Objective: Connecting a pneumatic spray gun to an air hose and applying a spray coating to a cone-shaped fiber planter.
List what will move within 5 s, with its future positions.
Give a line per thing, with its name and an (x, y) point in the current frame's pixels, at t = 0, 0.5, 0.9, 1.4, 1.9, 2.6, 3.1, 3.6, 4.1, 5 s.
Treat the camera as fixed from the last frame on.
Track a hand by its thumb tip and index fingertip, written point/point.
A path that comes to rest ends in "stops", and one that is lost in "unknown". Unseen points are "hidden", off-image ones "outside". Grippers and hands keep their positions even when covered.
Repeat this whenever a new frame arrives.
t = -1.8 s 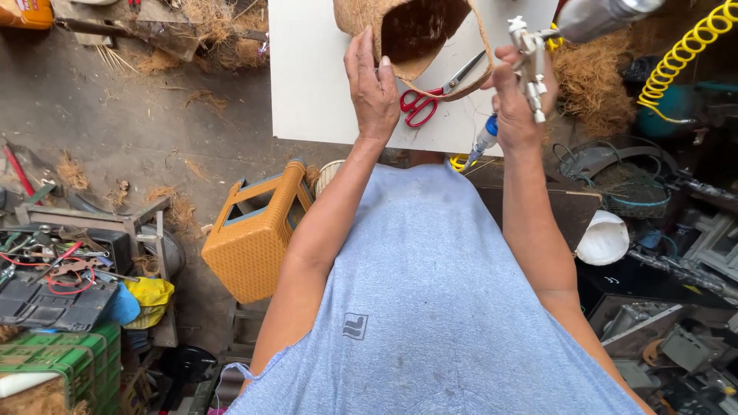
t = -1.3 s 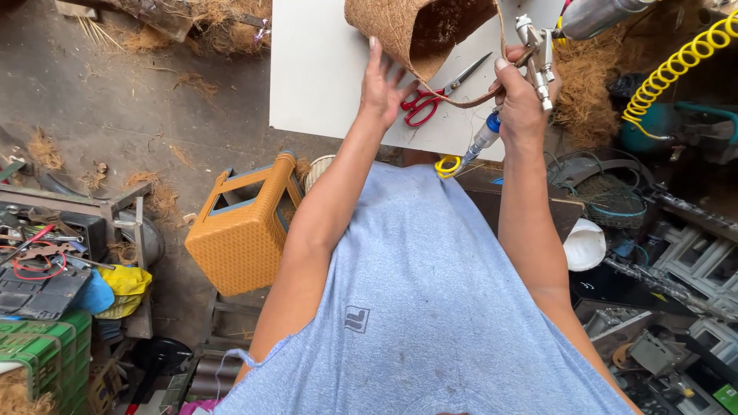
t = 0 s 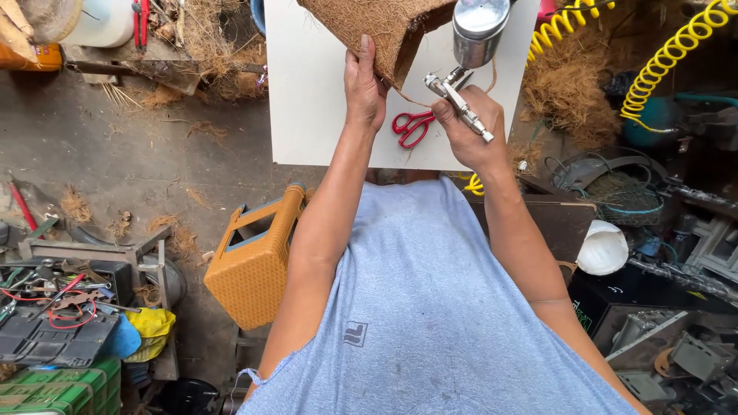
brown coconut-fiber planter with strap handle: (378, 25) (386, 29) (391, 31) (404, 37) (418, 48) (415, 51) (414, 45) (403, 50) (385, 52) (380, 62)
silver pneumatic spray gun with metal cup: (459, 101) (480, 87) (493, 78) (472, 85) (450, 97) (451, 106) (469, 95) (479, 88) (513, 94) (441, 64)
left hand: (365, 39)/(361, 31) (374, 40)/(363, 27) (379, 39)/(369, 32) (383, 40)/(384, 42) (379, 41)/(407, 37) (381, 44)/(410, 39) (383, 42)/(389, 33) (373, 46)/(369, 50) (346, 60)/(390, 64) (374, 75)/(345, 40)
right hand: (437, 101)/(453, 124) (461, 84)/(474, 107) (472, 75)/(485, 99) (450, 85)/(468, 110) (427, 98)/(449, 122) (428, 106)/(453, 130) (445, 92)/(468, 119) (459, 85)/(468, 101) (492, 82)/(488, 90) (412, 43)/(428, 67)

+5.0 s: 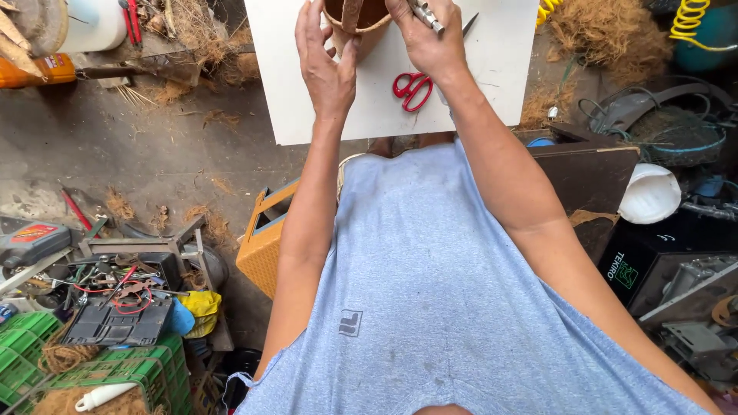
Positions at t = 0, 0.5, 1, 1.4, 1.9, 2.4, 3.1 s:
silver pneumatic spray gun with metal cup: (423, 12) (421, 13) (412, 21) (417, 18) (429, 19) (411, 22) (486, 35)
left hand: (355, 36)/(316, 2) (361, 40)/(322, 10) (360, 43)/(320, 13) (361, 43)/(322, 13) (361, 44)/(323, 13) (361, 48)/(322, 16) (314, 24)/outside
right hand: outside/(410, 17) (383, 4)/(402, 20) (382, 25)/(407, 47) (386, 18)/(415, 40) (395, 5)/(419, 29) (383, 25)/(414, 48) (464, 40)/(454, 53)

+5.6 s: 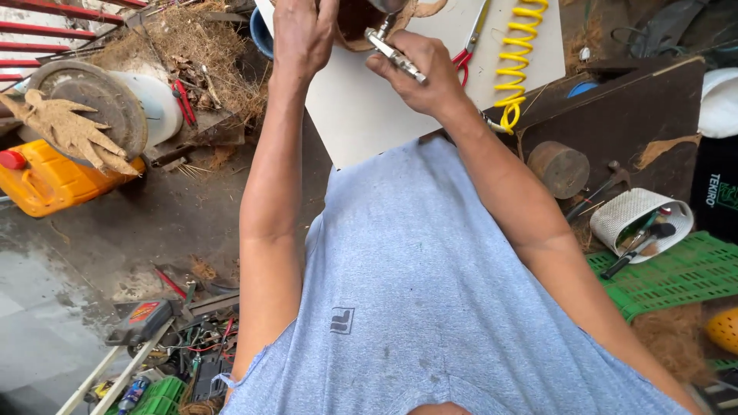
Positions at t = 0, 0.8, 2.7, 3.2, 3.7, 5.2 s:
brown coconut-fiber planter with strap handle: (363, 21) (366, 19) hidden (375, 10) (368, 13) (340, 13)
silver pneumatic spray gun with metal cup: (392, 52) (394, 47) (424, 53) (431, 35) (414, 44) (429, 55)
right hand: (367, 58)/(394, 67) (369, 54)/(398, 62) (398, 56)/(424, 67) (404, 40)/(432, 46) (387, 55)/(409, 58) (405, 60)/(413, 59)

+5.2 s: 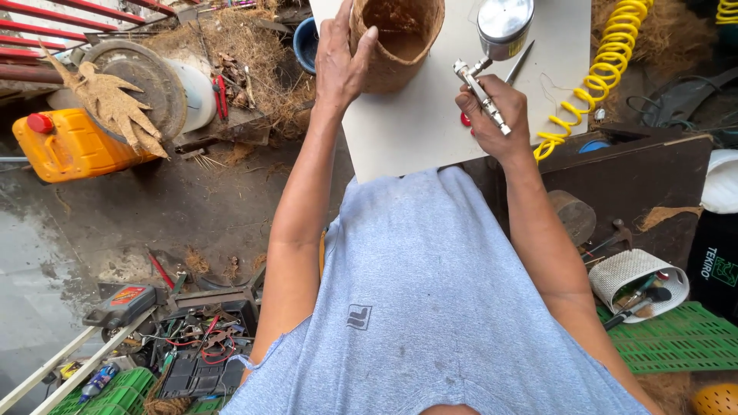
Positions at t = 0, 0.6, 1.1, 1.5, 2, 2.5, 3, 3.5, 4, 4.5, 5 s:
brown coconut-fiber planter with strap handle: (397, 41) (384, 41) (399, 29) (404, 33) (453, 7) (472, 11) (479, 32) (469, 75) (431, 87) (424, 94) (422, 97)
silver pneumatic spray gun with metal cup: (480, 92) (488, 92) (497, 68) (505, 72) (543, 8) (554, 16) (590, 23) (606, 30) (606, 32) (594, 21) (563, 23)
left hand: (371, 31)/outside (349, 43)/(334, 10) (396, 68)/outside (407, 63)/(360, 7) (461, 40)/outside (482, 41)/outside (486, 57)/outside (488, 62)/(451, 19) (427, 39)/(424, 53) (414, 30)/(420, 51) (419, 36)/(422, 53)
right hand: (458, 93)/(463, 93) (466, 96)/(466, 99) (477, 65)/(476, 76) (485, 67)/(484, 76) outside/(520, 27) (530, 5)/(533, 39) outside/(567, 26) outside/(581, 31) (564, 41)/(597, 54) (549, 22)/(590, 42) (521, 38)/(548, 28)

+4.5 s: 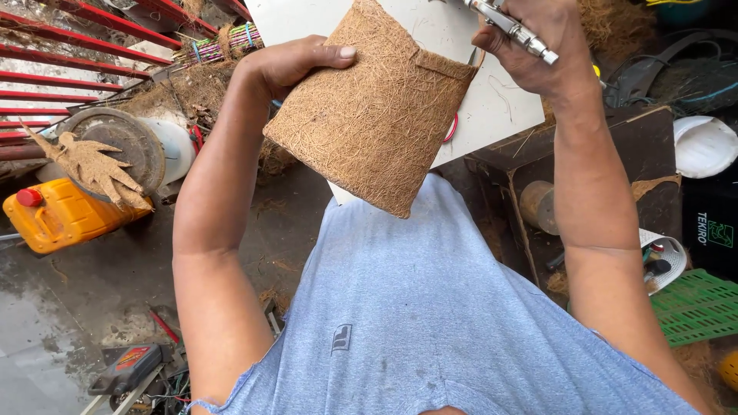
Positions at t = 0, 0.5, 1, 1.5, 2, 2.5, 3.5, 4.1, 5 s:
brown coconut-fiber planter with strap handle: (375, 113) (374, 116) (361, 76) (339, 58) (340, 66) (358, 83) (338, 94) (312, 92) (326, 95)
silver pneumatic spray gun with metal cup: (507, 25) (482, 32) (513, 25) (444, 75) (442, 42) (429, 48) (494, 44) (468, 58) (465, 55)
left hand: (352, 59)/(365, 76) (358, 63)/(368, 77) (364, 75)/(335, 34) (330, 67)/(288, 41) (301, 95)/(278, 66) (337, 117)/(298, 88) (288, 138)/(275, 121) (262, 133)/(275, 109) (275, 135)/(288, 111)
right hand: (469, 32)/(510, 44) (449, 50)/(471, 37) (480, 28)/(484, 35) (419, 80)/(427, 88) (413, 49)/(423, 43) (416, 47)/(421, 32) (463, 53)/(469, 33) (436, 63)/(449, 55) (436, 54)/(445, 52)

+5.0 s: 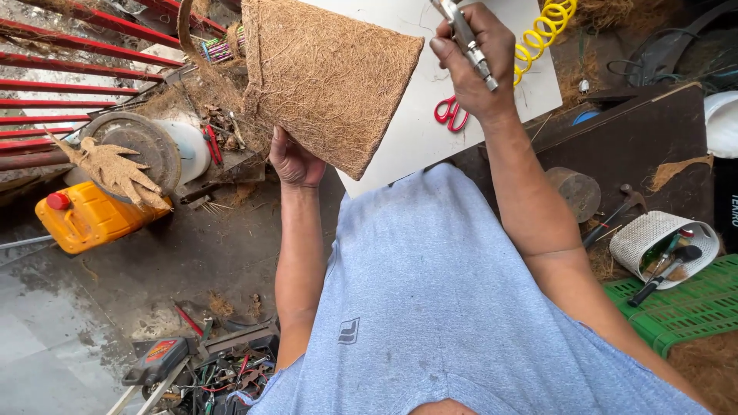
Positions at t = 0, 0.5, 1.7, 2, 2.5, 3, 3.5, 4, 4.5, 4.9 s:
brown coconut-fiber planter with strap handle: (326, 86) (304, 79) (296, 79) (302, 71) (327, 79) (327, 84) (329, 87) (331, 95) (358, 104) (374, 109)
silver pneumatic spray gun with metal cup: (465, 37) (513, 36) (523, 39) (510, 62) (405, 93) (401, 84) (412, 80) (411, 88) (446, 54) (468, 29)
left hand: (277, 130)/(290, 105) (269, 128)/(278, 107) (262, 122)/(274, 99) (274, 106)/(284, 91) (297, 95)/(251, 68) (292, 99)/(249, 90) (296, 101)/(263, 85) (284, 95)/(271, 66) (310, 111)/(297, 92) (325, 120)/(298, 107)
right hand: (434, 37)/(444, 35) (488, 31)/(492, 29) (500, 35)/(504, 32) (489, 56)/(500, 49) (380, 104)/(396, 110) (377, 94)/(412, 103) (386, 90)/(404, 98) (390, 103)/(410, 99) (425, 68)/(461, 68) (449, 44)/(486, 43)

